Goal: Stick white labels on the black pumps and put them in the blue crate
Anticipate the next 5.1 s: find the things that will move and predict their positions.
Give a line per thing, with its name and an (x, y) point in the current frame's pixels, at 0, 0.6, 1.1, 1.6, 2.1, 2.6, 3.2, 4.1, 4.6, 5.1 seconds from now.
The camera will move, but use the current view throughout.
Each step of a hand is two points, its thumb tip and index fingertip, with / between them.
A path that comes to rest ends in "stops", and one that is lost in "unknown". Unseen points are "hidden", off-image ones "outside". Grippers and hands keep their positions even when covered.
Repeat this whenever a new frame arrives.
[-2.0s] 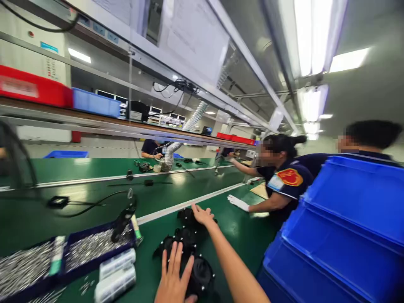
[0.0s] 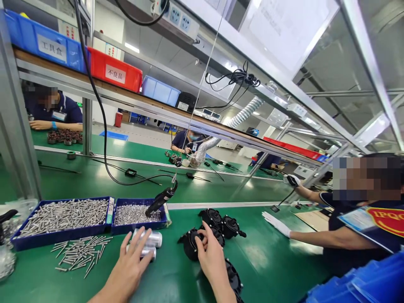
black pump: (193, 244) (154, 291) (150, 271) (149, 271) (151, 272) (152, 273) (153, 273) (153, 280) outside hidden
small white label: hidden (172, 237) (158, 282) (154, 283) (154, 284) (154, 286) (154, 286) (153, 298) hidden hidden
left hand: (142, 261)/(154, 259) (152, 293)/(158, 270) (150, 276)/(150, 253) (149, 274)/(148, 251) (151, 279)/(151, 255) (152, 279)/(151, 255) (152, 281)/(151, 258) (151, 288)/(152, 260) (143, 271)/(146, 249) (141, 264)/(142, 247)
right hand: (199, 236)/(203, 221) (173, 254)/(174, 246) (163, 269)/(169, 288) (158, 273)/(165, 293) (160, 276)/(165, 292) (157, 276)/(165, 293) (158, 276)/(165, 293) (151, 294)/(162, 252) outside unknown

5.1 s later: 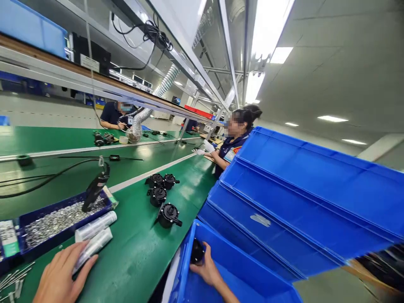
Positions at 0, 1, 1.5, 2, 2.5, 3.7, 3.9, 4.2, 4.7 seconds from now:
roll of white labels: (95, 238) (96, 237) (94, 238) (93, 239) (97, 238) (102, 240) (103, 243) (97, 244) (104, 240)
left hand: (95, 257)/(91, 243) (93, 242)/(94, 244) (93, 245)/(95, 243) (91, 245)/(96, 242) (92, 247)/(94, 247) (95, 248)/(100, 249) (96, 249)/(99, 254) (100, 252)/(104, 248) (114, 273)/(127, 257)

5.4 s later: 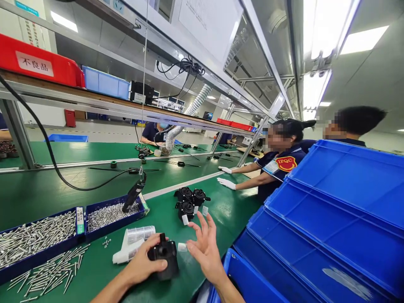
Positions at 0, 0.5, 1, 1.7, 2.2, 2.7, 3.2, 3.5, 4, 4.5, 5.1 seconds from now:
black pump: (163, 258) (164, 255) (164, 256) (164, 256) (196, 299) outside outside stops
black pump: (186, 209) (186, 209) (186, 209) (186, 209) (186, 209) (186, 209) (186, 209) (187, 210) (171, 261) (164, 251) (164, 253)
small white label: (182, 247) (172, 265) (170, 266) (168, 269) hidden hidden hidden hidden hidden hidden hidden
small white label: (185, 220) (175, 233) (175, 233) (180, 244) hidden hidden hidden hidden (173, 219) (172, 263) (167, 265)
small white label: (196, 210) (186, 219) (185, 221) (183, 229) hidden hidden hidden hidden hidden (178, 227) (177, 224)
small white label: (205, 210) (194, 220) (192, 222) (192, 221) hidden hidden hidden hidden hidden (190, 221) (185, 219)
left hand: (168, 267)/(169, 241) (164, 258)/(165, 240) (165, 258)/(166, 240) (164, 260)/(167, 241) outside/(182, 266) (177, 295)/(186, 269) (176, 281)/(182, 267) (161, 250)/(162, 241) (169, 253)/(174, 242) (163, 258)/(164, 240) (164, 257)/(164, 240)
right hand: (192, 238)/(206, 213) (179, 256)/(195, 225) (176, 260)/(192, 227) (171, 264)/(190, 230) outside/(215, 282) outside (231, 289)/(227, 270) (189, 208)/(199, 192) (175, 240)/(190, 206) (177, 262)/(190, 227) (174, 262)/(186, 225)

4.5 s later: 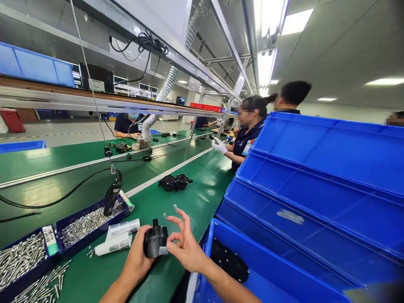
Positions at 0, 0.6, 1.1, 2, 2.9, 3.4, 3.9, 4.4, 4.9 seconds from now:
black pump: (155, 241) (155, 242) (156, 242) (264, 279) (245, 271) (249, 274) (252, 278) (256, 282) (256, 282)
black pump: (169, 183) (169, 183) (169, 183) (169, 183) (169, 183) (168, 185) (170, 245) (158, 244) (158, 243)
small white label: (165, 215) (163, 214) (169, 225) hidden hidden hidden hidden (170, 250) (161, 253)
small white label: (175, 207) (170, 206) (172, 214) hidden hidden hidden hidden (173, 217) (170, 215)
left hand: (155, 247)/(153, 231) (156, 247)/(154, 231) (156, 246)/(154, 231) (170, 265)/(171, 243) (166, 256)/(167, 240) unknown
right hand: (167, 247)/(176, 213) (165, 248)/(171, 212) (167, 244)/(169, 222) (256, 281)/(268, 260) (241, 260)/(245, 240) (166, 176)/(171, 160) (168, 226)/(181, 193) (173, 242)/(177, 220) (161, 246)/(171, 219)

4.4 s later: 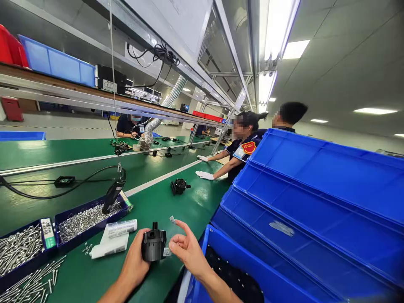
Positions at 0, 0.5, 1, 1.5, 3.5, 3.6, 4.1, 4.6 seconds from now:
black pump: (154, 245) (154, 244) (155, 244) (177, 253) hidden hidden hidden (265, 299)
black pump: (179, 186) (179, 186) (179, 186) (179, 186) (166, 240) (167, 253) (155, 243) (155, 244)
small white label: (167, 251) (157, 254) (157, 255) hidden hidden hidden hidden hidden
small white label: (172, 219) (168, 217) (168, 229) (181, 229) (166, 204) (168, 207) (164, 241) (159, 253)
left hand: (149, 255)/(152, 234) (150, 253)/(151, 234) (151, 252)/(151, 234) (155, 265)/(163, 247) (164, 249)/(162, 230) (165, 259)/(165, 236) (154, 249)/(153, 235) (155, 249)/(154, 236)
right hand: (170, 243)/(174, 222) (159, 247)/(169, 222) (161, 251)/(167, 228) (169, 276)/(184, 232) (174, 231)/(168, 205) (170, 235)/(168, 208) (167, 238)/(169, 245) (158, 246)/(165, 254)

